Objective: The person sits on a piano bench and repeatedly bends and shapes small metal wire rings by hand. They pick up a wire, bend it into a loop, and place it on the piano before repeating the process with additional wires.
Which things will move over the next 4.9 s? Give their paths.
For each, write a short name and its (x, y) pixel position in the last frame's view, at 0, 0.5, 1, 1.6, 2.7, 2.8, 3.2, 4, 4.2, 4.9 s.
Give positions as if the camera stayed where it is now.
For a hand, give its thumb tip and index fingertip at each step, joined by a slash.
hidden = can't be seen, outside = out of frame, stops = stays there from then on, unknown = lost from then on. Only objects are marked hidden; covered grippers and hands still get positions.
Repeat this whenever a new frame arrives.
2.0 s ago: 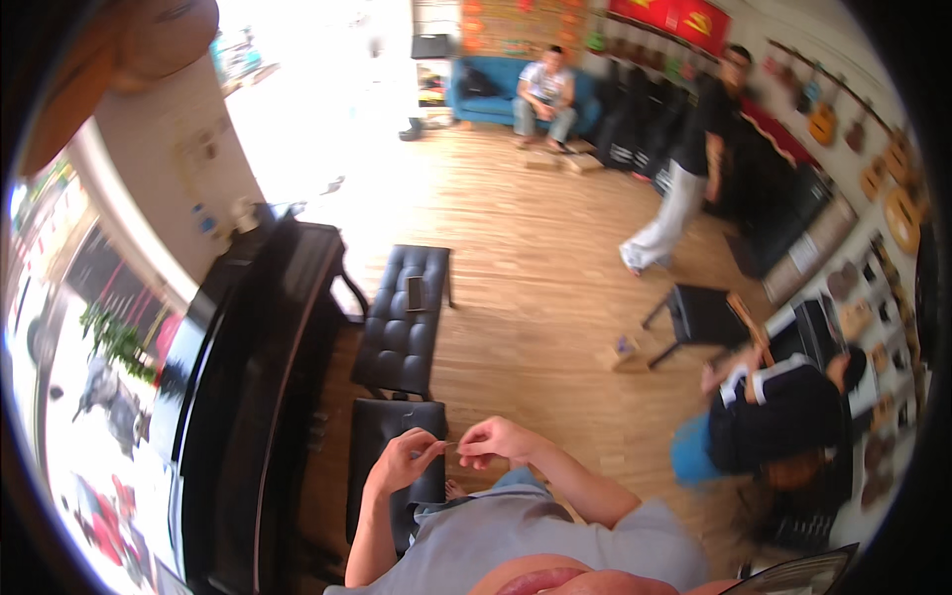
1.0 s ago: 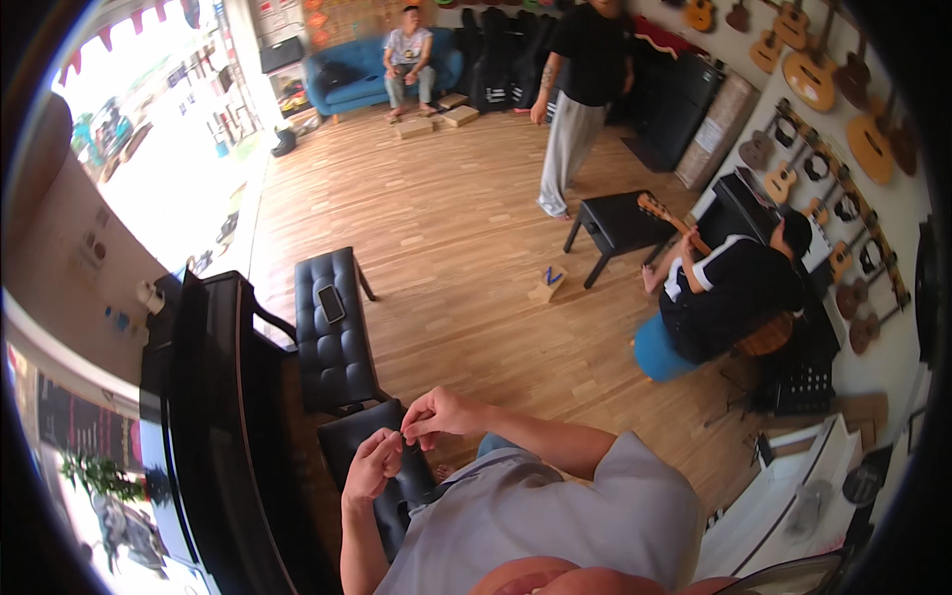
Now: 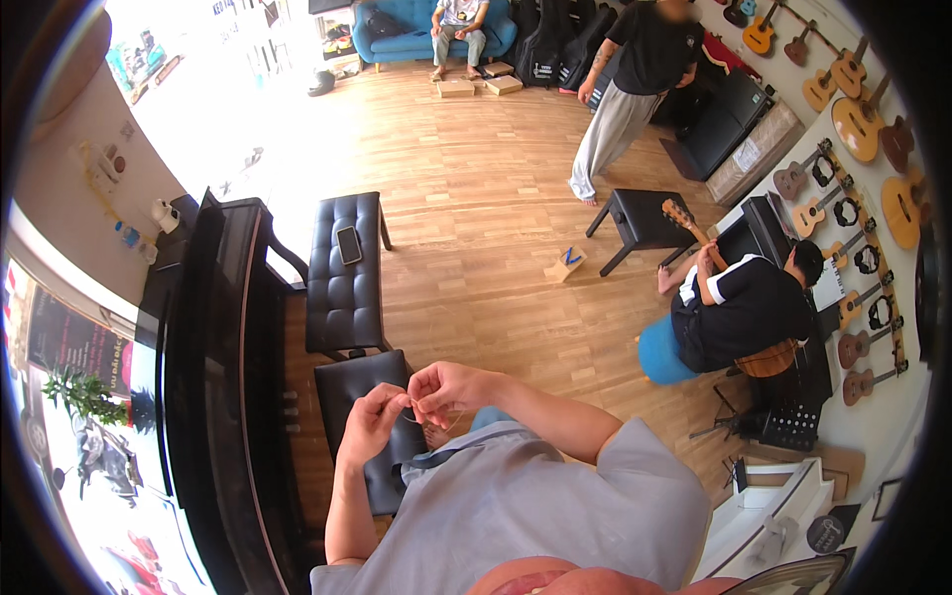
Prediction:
thin coiled metal wire: (411, 406) (411, 389) (480, 371) (637, 408) (627, 425) (598, 431) (505, 485) (475, 520) (425, 462) (417, 518)
left hand: (403, 397)/(406, 400) (398, 382)/(405, 388) (470, 368)/(481, 367) (642, 416)/(636, 412) (613, 424)/(618, 428) (580, 430)/(588, 429) (512, 483)/(519, 484) (475, 532)/(479, 536) (428, 472)/(437, 475) (270, 594)/(260, 564)
right hand: (420, 403)/(416, 406) (418, 392)/(412, 396) (496, 370)/(483, 374) (641, 405)/(637, 401) (644, 428)/(637, 439) (616, 432)/(605, 442) (520, 488)/(509, 485) (489, 521)/(492, 515) (447, 466)/(441, 463) (433, 525)/(433, 522)

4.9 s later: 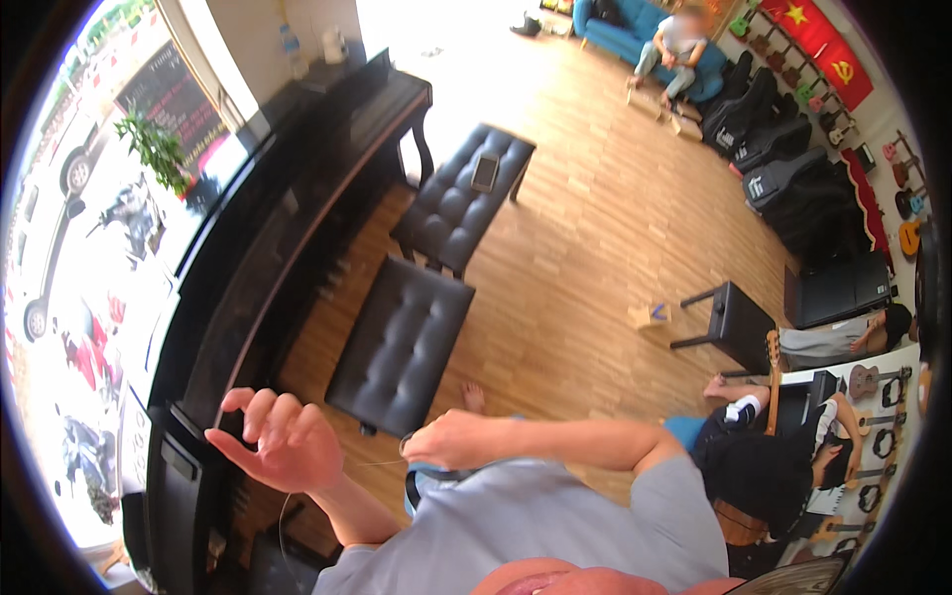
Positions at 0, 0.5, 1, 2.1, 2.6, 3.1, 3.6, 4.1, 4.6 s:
thin coiled metal wire: (405, 446) (416, 433) (470, 412) (446, 351) (446, 316) stops
left hand: (211, 433)/(225, 397) (237, 374)/(268, 377) (467, 406)/(469, 406) (440, 356)/(441, 353) (434, 315)/(433, 309) (438, 318)/(440, 311) (431, 336)/(443, 324) (434, 326)/(434, 321) (436, 328)/(436, 320)
right hand: (416, 462)/(416, 460) (424, 441)/(426, 440) (485, 414)/(480, 421) (456, 343)/(449, 350) (466, 298)/(453, 303) (461, 310)/(453, 320) (452, 332)/(448, 337) (454, 317)/(451, 311) (466, 316)/(452, 317)

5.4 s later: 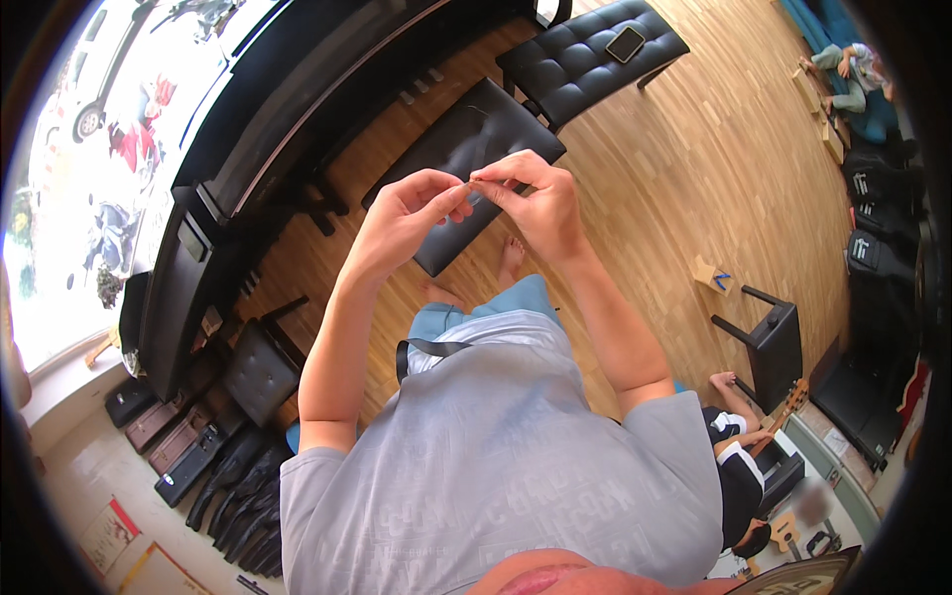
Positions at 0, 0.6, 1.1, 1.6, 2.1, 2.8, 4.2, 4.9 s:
thin coiled metal wire: (472, 189) (310, 220) (266, 268) (284, 262) (319, 259) (331, 272) (326, 281) (320, 269)
left hand: (462, 191)/(467, 189) (289, 219)/(299, 213) (247, 272)/(253, 266) (266, 260)/(274, 258) (298, 259)/(307, 255) (318, 261)/(326, 261) (309, 278)/(318, 272) (295, 270)/(306, 263)
right hand: (479, 186)/(479, 173) (362, 326)/(365, 295) (415, 178)/(397, 169) (400, 182)/(396, 187) (357, 249)/(354, 257) (332, 279)/(327, 271) (358, 257)/(358, 254) (362, 243)/(363, 250)

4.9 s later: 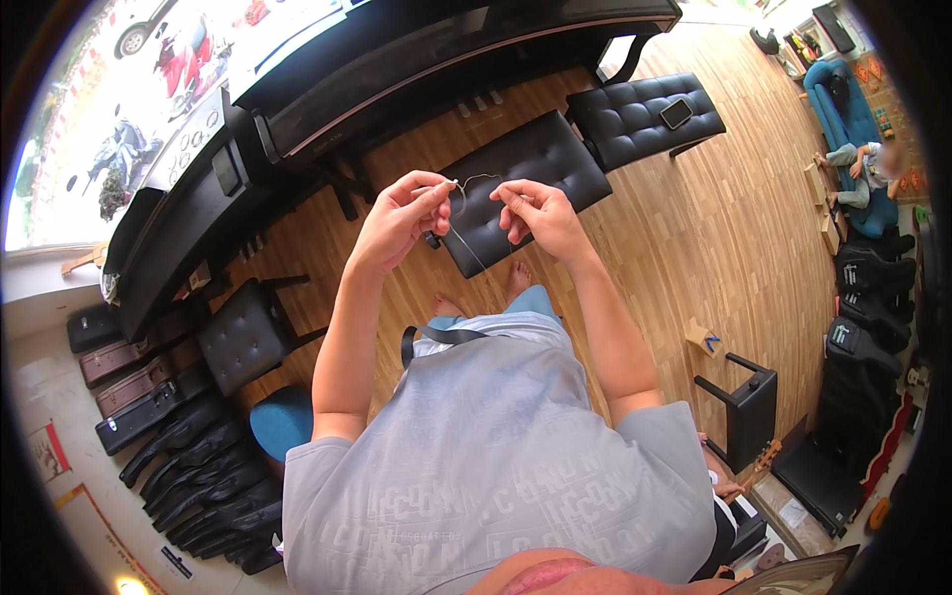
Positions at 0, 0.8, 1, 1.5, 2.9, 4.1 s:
thin coiled metal wire: (455, 199) (460, 216) (452, 218) (412, 240) (364, 233) (278, 269)
left hand: (441, 186)/(450, 186) (449, 201)/(452, 205) (442, 204)/(445, 208) (407, 225)/(415, 228) (312, 225)/(293, 198) (213, 332)/(185, 327)
right hand: (504, 191)/(494, 200) (463, 210)/(464, 197) (452, 176)/(453, 169) (369, 64)/(368, 66) (371, 220)/(371, 221) (276, 260)/(276, 257)

